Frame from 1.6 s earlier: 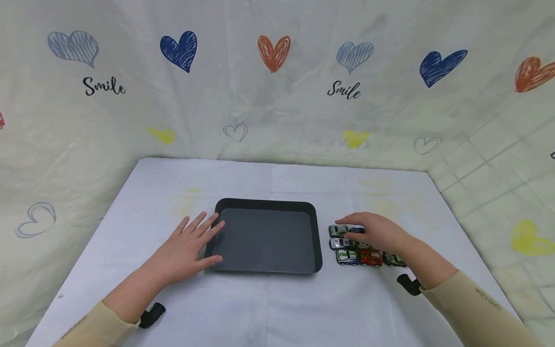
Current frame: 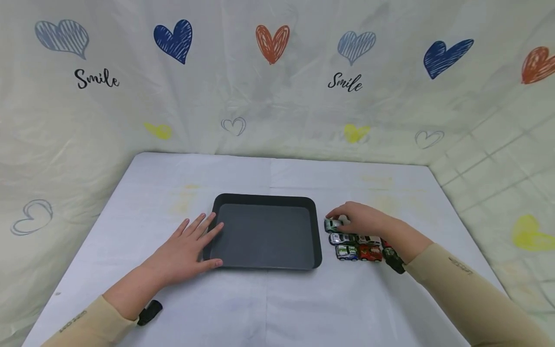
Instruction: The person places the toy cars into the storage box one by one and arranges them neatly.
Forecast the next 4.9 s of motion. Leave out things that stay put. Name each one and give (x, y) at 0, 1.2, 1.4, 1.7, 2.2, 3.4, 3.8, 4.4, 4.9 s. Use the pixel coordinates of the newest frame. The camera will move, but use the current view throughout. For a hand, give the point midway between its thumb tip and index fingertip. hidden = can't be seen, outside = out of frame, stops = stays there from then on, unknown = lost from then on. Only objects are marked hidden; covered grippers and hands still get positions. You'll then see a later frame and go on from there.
silver and green toy car: (335, 226) (326, 211) (319, 210) (308, 210) (290, 209) (244, 231) (243, 234) (236, 240) (235, 241)
right hand: (339, 225) (332, 211) (325, 210) (313, 209) (294, 209) (246, 230) (245, 233) (238, 239) (238, 240)

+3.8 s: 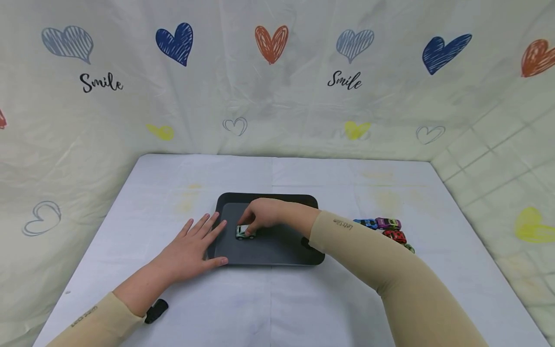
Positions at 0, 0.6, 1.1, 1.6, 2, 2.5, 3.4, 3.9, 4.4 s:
silver and green toy car: (245, 232) (239, 238) stops
right hand: (248, 232) (241, 237) (241, 238) (242, 236) (241, 238) (242, 236) (267, 221) (308, 217) (344, 228)

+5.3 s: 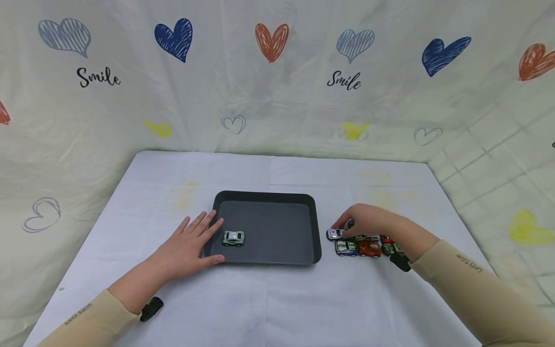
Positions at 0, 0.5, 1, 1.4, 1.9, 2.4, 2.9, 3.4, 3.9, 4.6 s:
white and black toy car: (338, 234) (337, 232) (339, 220) (333, 211) (308, 207) (277, 203) (257, 203) (248, 212) (238, 219) (235, 221)
right hand: (345, 235) (344, 232) (345, 221) (340, 212) (315, 207) (282, 203) (263, 201) (252, 210) (242, 218) (238, 219)

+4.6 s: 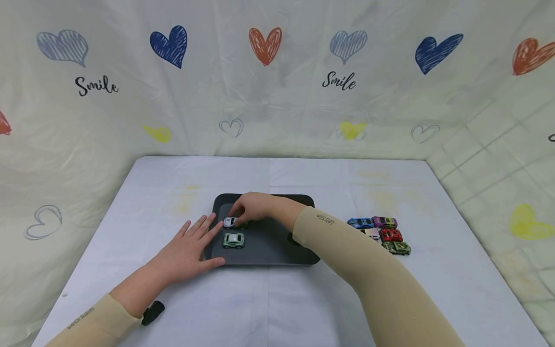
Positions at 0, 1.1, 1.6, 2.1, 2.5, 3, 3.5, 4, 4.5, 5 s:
green, white and blue toy car: (346, 248) (346, 248) (346, 248) (346, 248) (346, 248) (345, 246) (345, 248) (344, 244) (344, 228) (321, 215)
right hand: (237, 221) (254, 209) (289, 208) (332, 228) (346, 238) (351, 247) (353, 249) (351, 245) (351, 229) (328, 216)

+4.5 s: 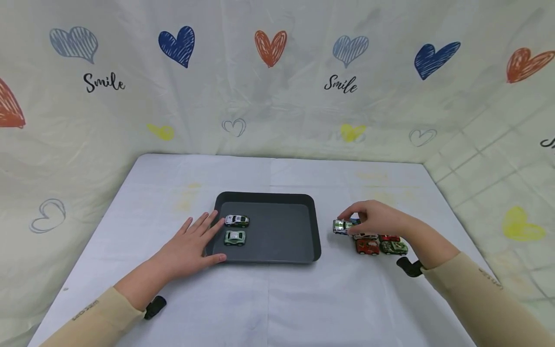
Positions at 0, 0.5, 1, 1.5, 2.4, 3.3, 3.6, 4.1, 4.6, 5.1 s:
green, white and blue toy car: (344, 227) (322, 213) (288, 206) (267, 199) (244, 206) stops
right hand: (351, 228) (329, 214) (294, 206) (271, 200) (247, 207) (243, 209) (243, 206) (251, 203) (282, 197) (331, 211)

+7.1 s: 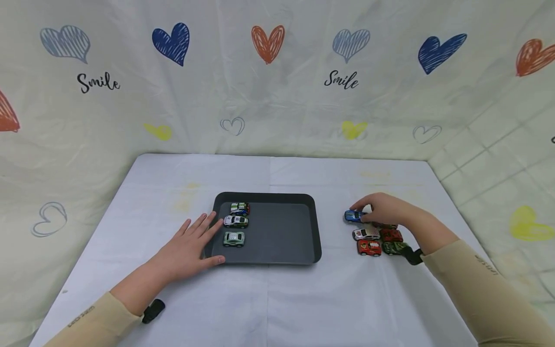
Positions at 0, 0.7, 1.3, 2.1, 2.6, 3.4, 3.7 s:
blue toy car: (356, 216) (339, 208) (299, 210) (272, 230) (265, 236) stops
right hand: (364, 216) (347, 208) (305, 210) (276, 230) (270, 237) (266, 234) (268, 232)

